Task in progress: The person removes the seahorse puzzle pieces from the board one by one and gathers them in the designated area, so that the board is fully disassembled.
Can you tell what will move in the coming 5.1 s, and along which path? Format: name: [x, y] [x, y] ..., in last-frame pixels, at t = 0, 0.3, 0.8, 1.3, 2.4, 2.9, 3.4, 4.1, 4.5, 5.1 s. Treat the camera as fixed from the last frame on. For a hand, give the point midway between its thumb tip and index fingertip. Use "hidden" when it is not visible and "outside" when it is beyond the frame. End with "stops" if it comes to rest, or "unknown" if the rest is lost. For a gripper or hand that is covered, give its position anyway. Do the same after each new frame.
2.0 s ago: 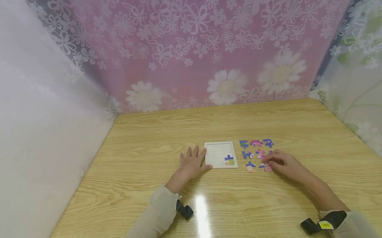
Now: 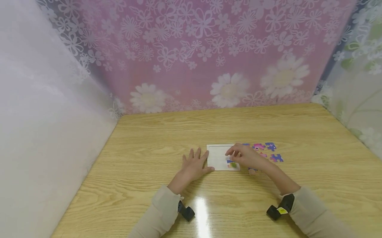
blue and green jigsaw corner piece: [232, 164] [232, 164] [232, 164] [232, 163] [232, 162] [235, 159] [248, 155] [268, 157] [277, 160] [285, 165]
right hand: [233, 157] [234, 160] [234, 161] [234, 161] [235, 159] [239, 155] [251, 151] [271, 154] [280, 157] [289, 160]

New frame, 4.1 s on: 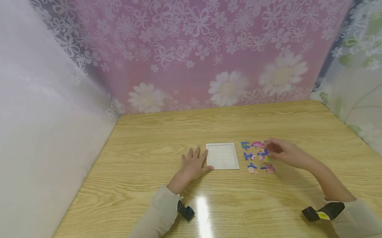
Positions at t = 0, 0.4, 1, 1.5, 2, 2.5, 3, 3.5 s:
blue and green jigsaw corner piece: [266, 155] [276, 158] [284, 163] [284, 165] stops
right hand: [269, 152] [278, 155] [287, 158] [287, 160] stops

